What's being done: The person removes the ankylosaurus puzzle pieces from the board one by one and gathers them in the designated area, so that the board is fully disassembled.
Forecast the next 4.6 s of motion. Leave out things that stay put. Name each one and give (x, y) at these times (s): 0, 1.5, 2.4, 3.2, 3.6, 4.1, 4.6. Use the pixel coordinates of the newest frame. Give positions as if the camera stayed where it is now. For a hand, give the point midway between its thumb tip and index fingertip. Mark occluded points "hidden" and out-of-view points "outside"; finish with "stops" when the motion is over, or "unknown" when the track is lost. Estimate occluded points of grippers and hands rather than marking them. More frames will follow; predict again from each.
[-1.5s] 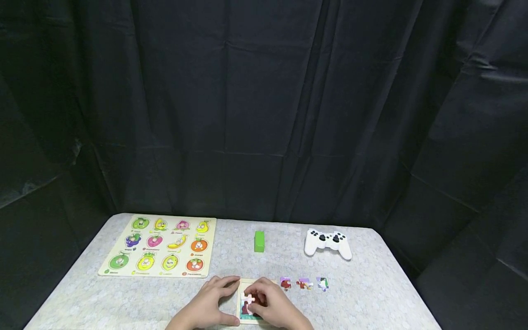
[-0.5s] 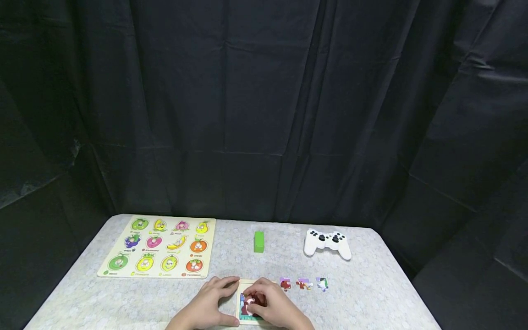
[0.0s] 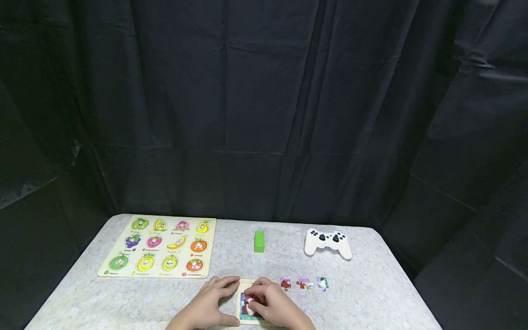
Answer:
blue and dark red jigsaw piece: (248, 300) (285, 280) (289, 302) (289, 303) (289, 303) (286, 306) hidden
right hand: (255, 291) (294, 274) (299, 294) (297, 296) (297, 293) (279, 277) (262, 287)

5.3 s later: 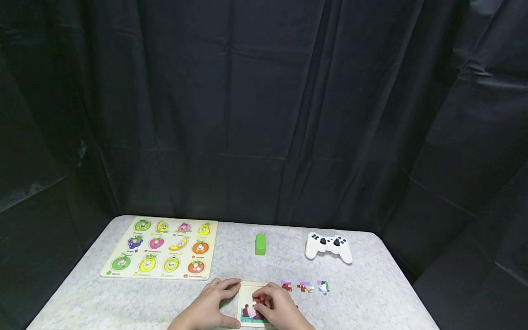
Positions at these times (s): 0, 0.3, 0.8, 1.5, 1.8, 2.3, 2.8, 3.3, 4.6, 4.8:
dark red jigsaw piece with four tabs: (259, 302) (259, 302) (259, 301) (259, 301) (259, 300) (258, 300) (258, 301) (258, 300) (259, 291) (268, 281)
right hand: (262, 294) (262, 294) (263, 296) (264, 297) (264, 296) (266, 294) (266, 293) (267, 292) (268, 283) (277, 275)

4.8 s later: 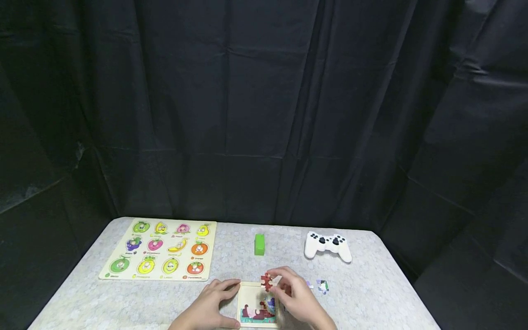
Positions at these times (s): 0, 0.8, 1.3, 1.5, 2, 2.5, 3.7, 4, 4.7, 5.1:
dark red jigsaw piece with four tabs: (267, 281) (311, 306) stops
right hand: (277, 275) (319, 297) (319, 299) (319, 299) (319, 300) (320, 297) (277, 297) stops

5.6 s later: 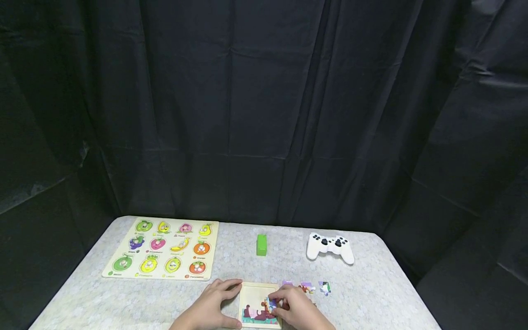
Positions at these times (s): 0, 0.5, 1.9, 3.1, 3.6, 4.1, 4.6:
blue and orange jigsaw piece: (270, 304) (269, 302) (332, 300) (331, 312) stops
right hand: (279, 299) (279, 298) (337, 293) (338, 303) (337, 304) (332, 293) (274, 279)

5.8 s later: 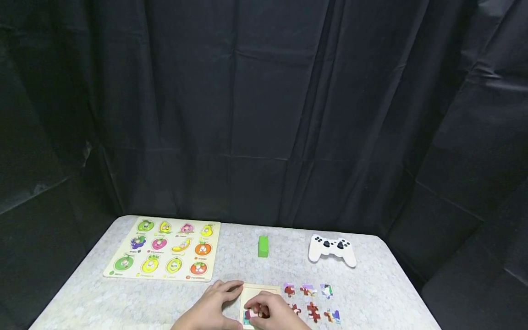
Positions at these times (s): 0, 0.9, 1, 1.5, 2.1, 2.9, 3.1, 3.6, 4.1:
teal jigsaw corner with dinosaur tail: (249, 318) (249, 318) (249, 317) (249, 317) (249, 317) (250, 316) (249, 317) (250, 316) (254, 304)
right hand: (257, 306) (258, 307) (258, 307) (260, 308) (259, 307) (259, 308) (259, 309) (260, 307) (265, 296)

